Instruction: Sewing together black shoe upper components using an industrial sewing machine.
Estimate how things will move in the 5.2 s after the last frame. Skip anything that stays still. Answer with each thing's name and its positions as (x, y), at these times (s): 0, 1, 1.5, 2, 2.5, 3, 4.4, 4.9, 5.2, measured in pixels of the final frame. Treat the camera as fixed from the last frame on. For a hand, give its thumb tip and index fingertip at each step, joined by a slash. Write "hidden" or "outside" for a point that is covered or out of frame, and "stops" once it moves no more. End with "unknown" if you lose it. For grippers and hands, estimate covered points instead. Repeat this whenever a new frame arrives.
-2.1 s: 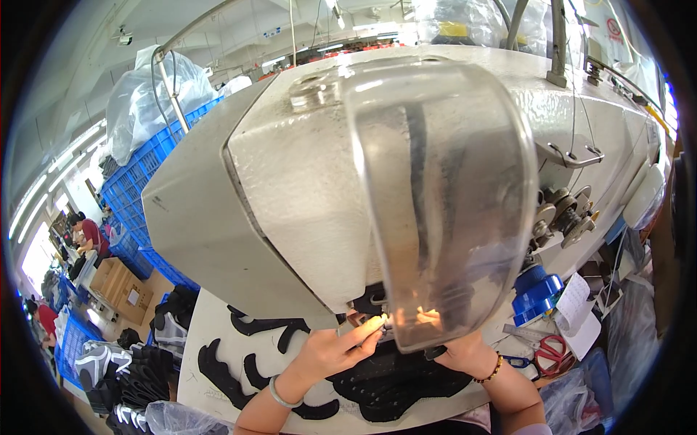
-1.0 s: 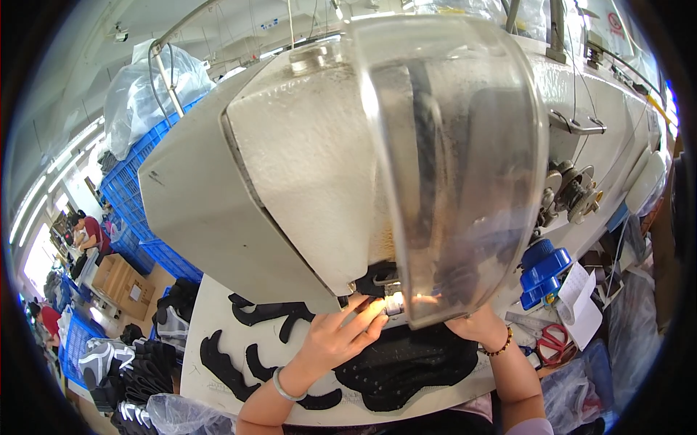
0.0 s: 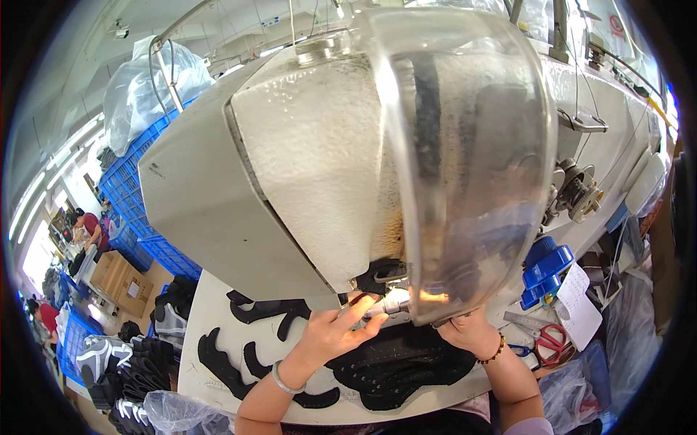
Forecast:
black shoe upper piece with grey overlay: (376, 299) (375, 299) (298, 286) (232, 269) (269, 307) stops
small black overlay piece: hidden hidden hidden (454, 287) (457, 281) (459, 279) (463, 272) (464, 262) (467, 316)
left hand: (383, 313)/(371, 300) (382, 313)/(371, 299) (331, 295)/(329, 292) (259, 268)/(266, 262) (303, 300)/(313, 318) (277, 386)/(275, 368) (384, 358)/(394, 326) (386, 352)/(392, 323) (376, 356)/(389, 325)
right hand: (432, 318)/(413, 296) (430, 316)/(414, 301) (422, 318)/(419, 305) (468, 264)/(472, 240) (464, 292)/(465, 277) (470, 283)/(471, 276) (473, 280)/(471, 270) (473, 270)/(467, 266) (463, 327)/(452, 306)

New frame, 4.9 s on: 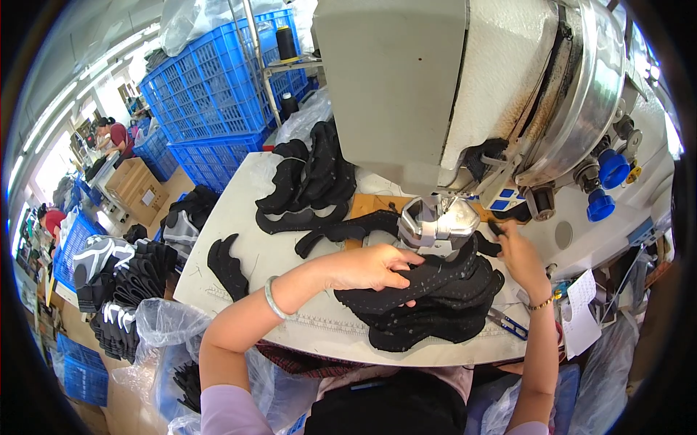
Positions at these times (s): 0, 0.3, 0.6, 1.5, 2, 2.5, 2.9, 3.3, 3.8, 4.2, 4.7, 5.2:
dotted black shoe upper piece: (414, 281) (414, 280) (405, 292) (408, 253) (406, 256) (411, 261) (413, 259) (411, 263) (409, 260) (410, 251) (411, 258) (413, 258)
small black overlay piece: (497, 228) (497, 271) (442, 268) (426, 234) (423, 238) (429, 238) (433, 234) (428, 246) (426, 244) (424, 235) (422, 241) (423, 241)
left hand: (414, 286)/(422, 262) (402, 289)/(420, 263) (425, 291)/(440, 262) (414, 261)/(418, 226) (407, 257)/(409, 226) (410, 249)/(416, 235) (411, 248)/(419, 238) (402, 260)/(422, 241) (425, 259)/(427, 234) (421, 247)/(420, 225) (422, 248)/(425, 225) (416, 250)/(417, 228)
right hand: (503, 239)/(498, 233) (492, 281)/(488, 255) (437, 288)/(452, 262) (459, 255)/(447, 236) (451, 257)/(445, 241) (450, 258)/(443, 240) (451, 259)/(444, 246) (450, 261)/(443, 248) (447, 258)/(446, 241) (443, 251)/(438, 229) (446, 260)/(437, 245) (447, 260)/(433, 241)

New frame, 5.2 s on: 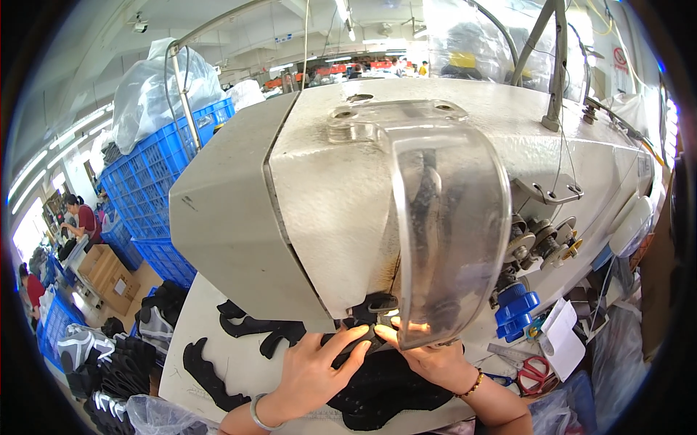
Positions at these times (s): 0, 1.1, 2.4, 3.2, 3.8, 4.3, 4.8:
dotted black shoe upper piece: (376, 340) (380, 341) (365, 340) (369, 338) (378, 333) (380, 342) (370, 359)
left hand: (363, 348)/(359, 330) (364, 346)/(366, 329) (345, 341)/(355, 326) (345, 357)/(351, 341) (351, 358)/(354, 340) (359, 355)/(365, 345) (358, 352)/(370, 337)
right hand: (401, 345)/(381, 334) (407, 335)/(390, 323) (349, 356)/(349, 369) (351, 362)/(344, 371) (356, 359)/(345, 366) (372, 359)/(357, 368) (377, 377)/(368, 368)

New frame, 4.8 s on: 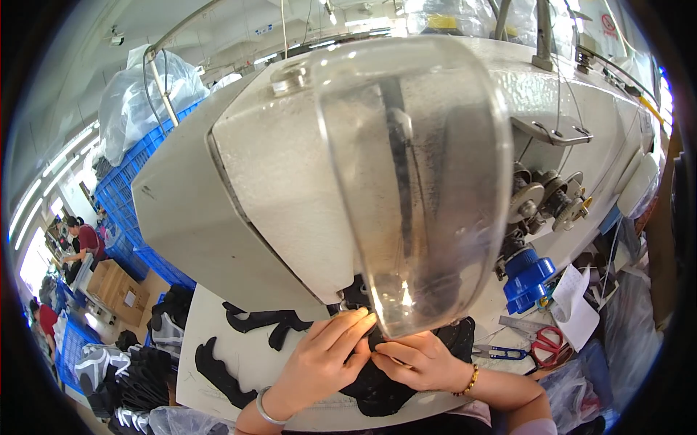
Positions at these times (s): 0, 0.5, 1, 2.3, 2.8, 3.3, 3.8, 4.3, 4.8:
dotted black shoe upper piece: (377, 344) (391, 342) (385, 331) (380, 320) (381, 319) (382, 323) (386, 320) (397, 319) (383, 323)
left hand: (363, 338)/(373, 321) (375, 341)/(383, 317) (349, 339)/(370, 321) (361, 329)/(367, 321) (360, 334)/(369, 318) (368, 327)/(370, 313) (368, 328)/(371, 314) (383, 325)/(375, 312) (359, 333)/(360, 316)
right hand: (385, 362)/(375, 354) (403, 359)/(399, 356) (396, 353)/(392, 350) (400, 338)/(399, 343) (400, 335)/(402, 338) (405, 338)/(391, 331) (419, 356)/(392, 335) (414, 338)/(404, 321) (423, 342)/(401, 321)

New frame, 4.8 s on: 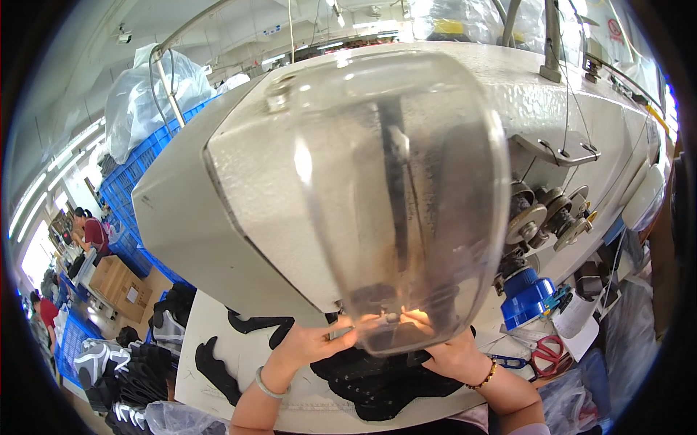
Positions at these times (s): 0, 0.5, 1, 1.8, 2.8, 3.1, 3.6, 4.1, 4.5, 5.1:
dotted black shoe upper piece: (383, 328) (386, 330) (387, 327) (386, 323) (379, 320) (376, 321) (377, 318) (343, 368) (314, 406) (370, 372)
left hand: (359, 338)/(361, 322) (364, 331)/(370, 321) (363, 329)/(371, 318) (361, 327)/(365, 317) (366, 320)/(364, 312) (361, 323)/(365, 324) (360, 322)/(358, 315) (312, 288)/(313, 281) (308, 414)/(317, 399) (352, 386)/(350, 336)
right hand: (423, 348)/(401, 327) (426, 347)/(411, 325) (426, 331)/(418, 320) (421, 328)/(413, 315) (429, 330)/(411, 307) (430, 334)/(405, 319) (427, 335)/(408, 319) (420, 315)/(426, 296) (354, 422)/(339, 398) (398, 361)/(397, 351)

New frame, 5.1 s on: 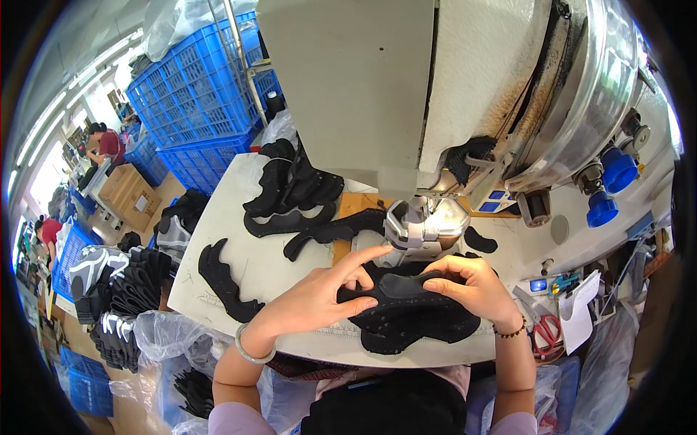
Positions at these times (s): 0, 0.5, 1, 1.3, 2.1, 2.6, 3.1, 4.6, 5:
dotted black shoe upper piece: (394, 294) (397, 310) (290, 211) (305, 208) (308, 220) stops
small black overlay piece: (401, 286) (334, 234) (290, 197) (310, 198) (276, 219) stops
small black overlay piece: (480, 241) (480, 241) (480, 241) (478, 241) (476, 241) (404, 290) hidden hidden hidden
bunch of curved black shoe pieces: (335, 229) (335, 229) (335, 229) (335, 229) (343, 223) (277, 228) (257, 261) (269, 285) (275, 291)
left hand: (374, 305)/(386, 247) (382, 321)/(382, 309) (285, 213)/(279, 213) (313, 206)/(313, 210) (353, 246)/(346, 216) (296, 234)/(289, 217) (278, 265)/(272, 252) (294, 299)/(270, 246) (301, 294)/(269, 245)
right hand: (425, 287)/(425, 277) (418, 315)/(414, 299) (509, 238)/(511, 229) (485, 248)/(489, 233) (480, 254)/(484, 236) (431, 297)/(427, 290) (310, 301)/(296, 260) (305, 305)/(290, 284) (307, 305)/(290, 287)

